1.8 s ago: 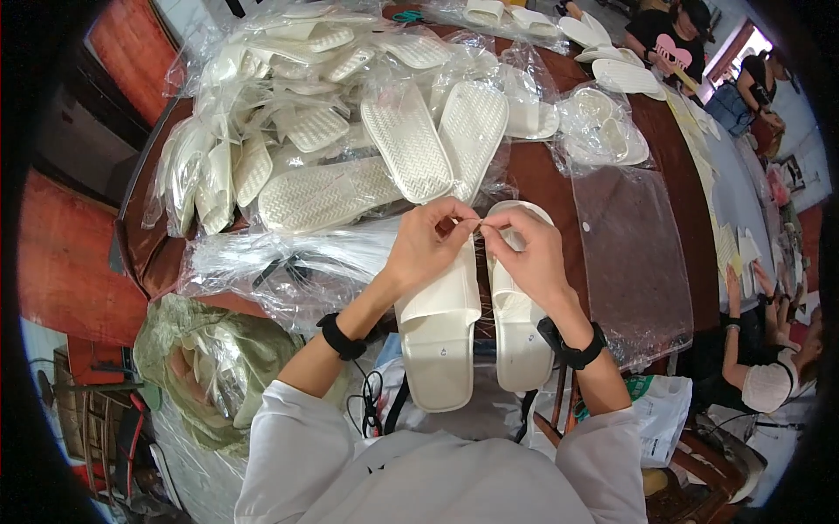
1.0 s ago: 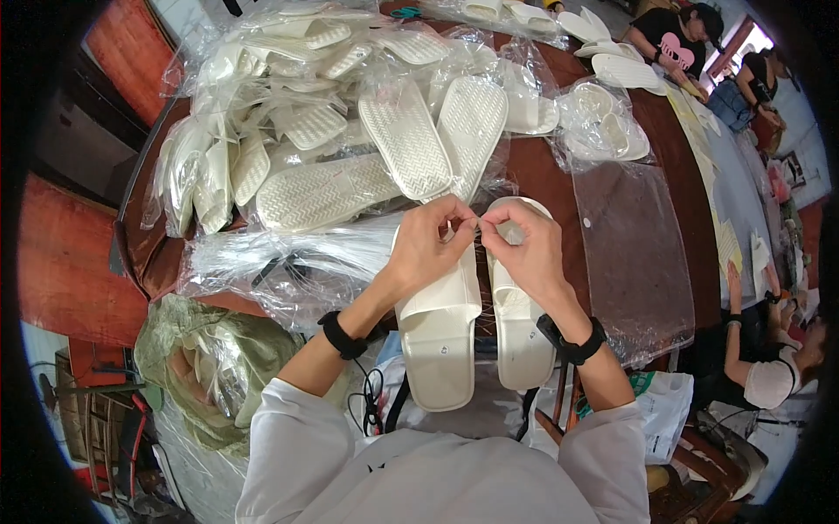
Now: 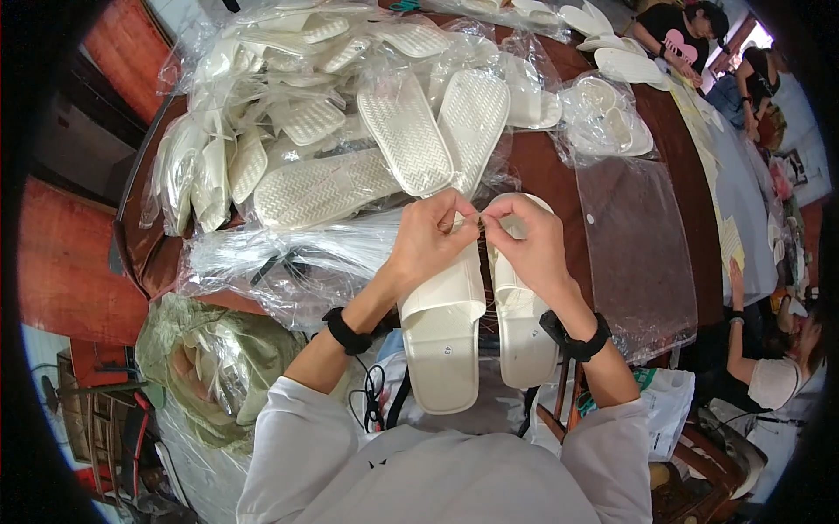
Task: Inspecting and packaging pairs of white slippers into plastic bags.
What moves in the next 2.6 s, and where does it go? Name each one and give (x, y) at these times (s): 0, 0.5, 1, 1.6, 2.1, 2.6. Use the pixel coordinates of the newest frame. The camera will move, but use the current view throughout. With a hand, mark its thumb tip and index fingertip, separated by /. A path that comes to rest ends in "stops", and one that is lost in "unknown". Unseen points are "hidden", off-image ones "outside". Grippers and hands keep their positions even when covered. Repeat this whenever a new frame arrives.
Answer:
thin clear plastic tie: (480, 216) (480, 219) (483, 219) (487, 211) (629, 247) hidden
left hand: (471, 223)/(464, 223) (470, 225)/(466, 221) (474, 233)/(472, 228) (461, 221)/(459, 220) (451, 249)/(449, 219) (455, 248)/(457, 230)
right hand: (489, 222)/(496, 214) (492, 224)/(491, 214) (490, 219)/(495, 213) (505, 210)/(507, 205) (752, 281)/(752, 257) (609, 410)/(617, 390)

